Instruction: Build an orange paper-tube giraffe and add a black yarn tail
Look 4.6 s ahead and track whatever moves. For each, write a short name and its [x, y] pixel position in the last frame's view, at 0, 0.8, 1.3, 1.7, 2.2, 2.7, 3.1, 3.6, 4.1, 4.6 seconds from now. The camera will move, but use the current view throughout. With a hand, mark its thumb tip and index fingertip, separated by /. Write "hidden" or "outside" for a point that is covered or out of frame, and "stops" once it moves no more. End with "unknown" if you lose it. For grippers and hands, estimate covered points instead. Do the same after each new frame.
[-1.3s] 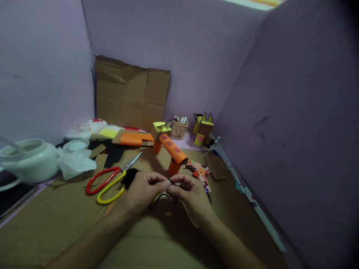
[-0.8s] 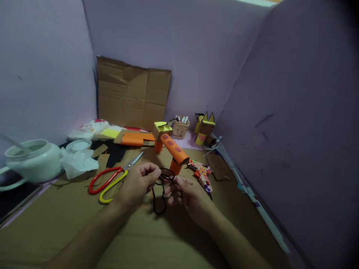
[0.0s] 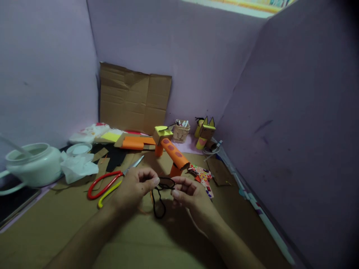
black yarn strand: [162, 191] [162, 193] [161, 199] [160, 199] [163, 195] [166, 202] [166, 206] [169, 201] [169, 205] [166, 195]
left hand: [161, 181]/[155, 187] [164, 185]/[158, 190] [164, 183]/[156, 190] [162, 178]/[157, 186] [163, 183]/[157, 191] [166, 191]/[163, 200] [170, 189]/[168, 197] [171, 187]/[170, 190] [174, 192]/[174, 195] [167, 182]/[165, 188]
right hand: [170, 194]/[172, 181] [175, 189]/[176, 192] [163, 204]/[165, 207] [161, 209]/[161, 214] [174, 192]/[173, 187] [166, 196]/[159, 193] [168, 197]/[167, 202] [171, 193]/[168, 199] [171, 199]/[170, 204] [175, 188]/[169, 181]

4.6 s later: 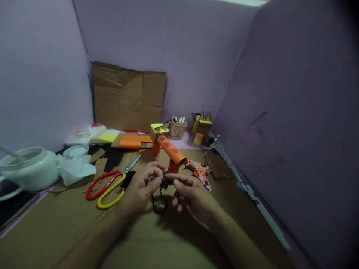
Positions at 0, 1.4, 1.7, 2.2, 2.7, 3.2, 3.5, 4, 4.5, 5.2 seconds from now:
black yarn strand: [163, 191] [165, 204] [167, 205] [169, 204] [176, 183] [178, 180] [179, 179] [169, 188] [165, 201] [171, 192]
left hand: [163, 178]/[161, 184] [171, 184]/[169, 169] [175, 182]/[171, 174] [178, 176]/[173, 178] [179, 184]/[174, 189] [178, 186]/[172, 191] [170, 191]/[169, 196] [164, 193]/[166, 197] [165, 186]/[165, 193] [166, 180]/[165, 187]
right hand: [171, 184]/[165, 178] [165, 193]/[164, 186] [168, 187]/[169, 188] [171, 181]/[172, 184] [179, 174]/[179, 176] [183, 175]/[183, 175] [185, 170]/[185, 172] [168, 184]/[168, 185] [162, 196]/[165, 197] [172, 187]/[172, 187]

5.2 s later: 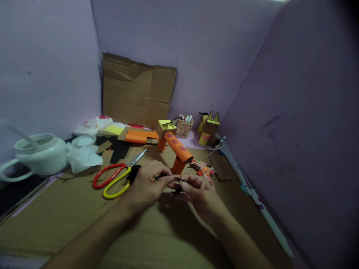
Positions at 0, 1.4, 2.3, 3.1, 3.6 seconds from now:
black yarn strand: [178, 188] [172, 194] [179, 184] [172, 195] [183, 183]
left hand: [173, 176]/[172, 182] [177, 187]/[175, 194] [175, 197]/[171, 207] [175, 182]/[176, 187] [166, 172]/[165, 179]
right hand: [180, 183]/[179, 183] [170, 196]/[169, 196] [180, 183]/[181, 183] [172, 195]/[171, 194] [188, 184]/[178, 173]

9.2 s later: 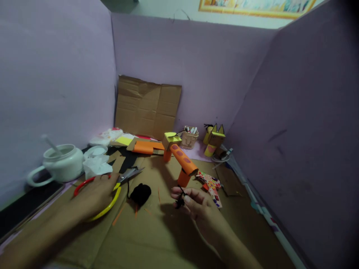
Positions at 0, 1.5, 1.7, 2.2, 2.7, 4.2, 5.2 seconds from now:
black yarn strand: [180, 200] [182, 214] [184, 211] [183, 200] [184, 198] [183, 207] [181, 207]
scissors with red and yellow handles: [112, 188] [120, 188] stops
left hand: [114, 186]/[118, 179] [182, 200]/[186, 202] [181, 200]/[185, 204] [180, 196]/[179, 203] [184, 201]/[180, 204] [178, 199]/[179, 195] [181, 210]/[187, 204]
right hand: [183, 198]/[179, 191] [183, 215]/[183, 213] [183, 213]/[184, 211] [185, 199]/[184, 202] [186, 198]/[183, 198] [179, 200]/[181, 201] [180, 208]/[184, 190]

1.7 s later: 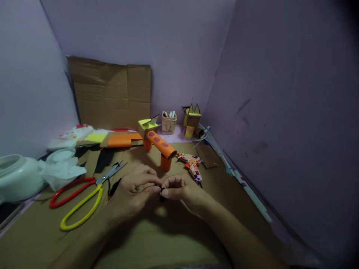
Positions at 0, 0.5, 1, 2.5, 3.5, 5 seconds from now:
black yarn strand: [162, 194] [161, 184] [162, 183] [161, 191] [159, 191] [163, 198]
left hand: [158, 186]/[164, 188] [158, 182]/[158, 188] [162, 186]/[159, 189] [155, 185]/[156, 181] [159, 195]/[165, 187] [155, 192]/[163, 201]
right hand: [161, 197]/[163, 194] [162, 183]/[162, 186] [163, 182]/[159, 182] [157, 185]/[160, 186] [157, 193]/[162, 175] [158, 194]/[158, 176]

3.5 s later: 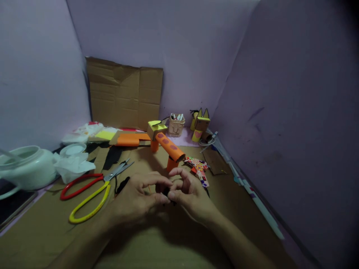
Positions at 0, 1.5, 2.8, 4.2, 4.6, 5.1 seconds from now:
black yarn strand: [168, 194] [172, 201] [174, 206] [172, 202] [173, 201] [172, 188]
left hand: [168, 197]/[174, 190] [165, 194]/[173, 204] [162, 202]/[170, 212] [163, 193]/[173, 203] [165, 192]/[173, 201] [169, 189]/[175, 185]
right hand: [166, 195]/[170, 177] [168, 197]/[166, 178] [171, 202]/[172, 204] [169, 200]/[169, 200] [172, 199]/[171, 199] [173, 189]/[175, 192]

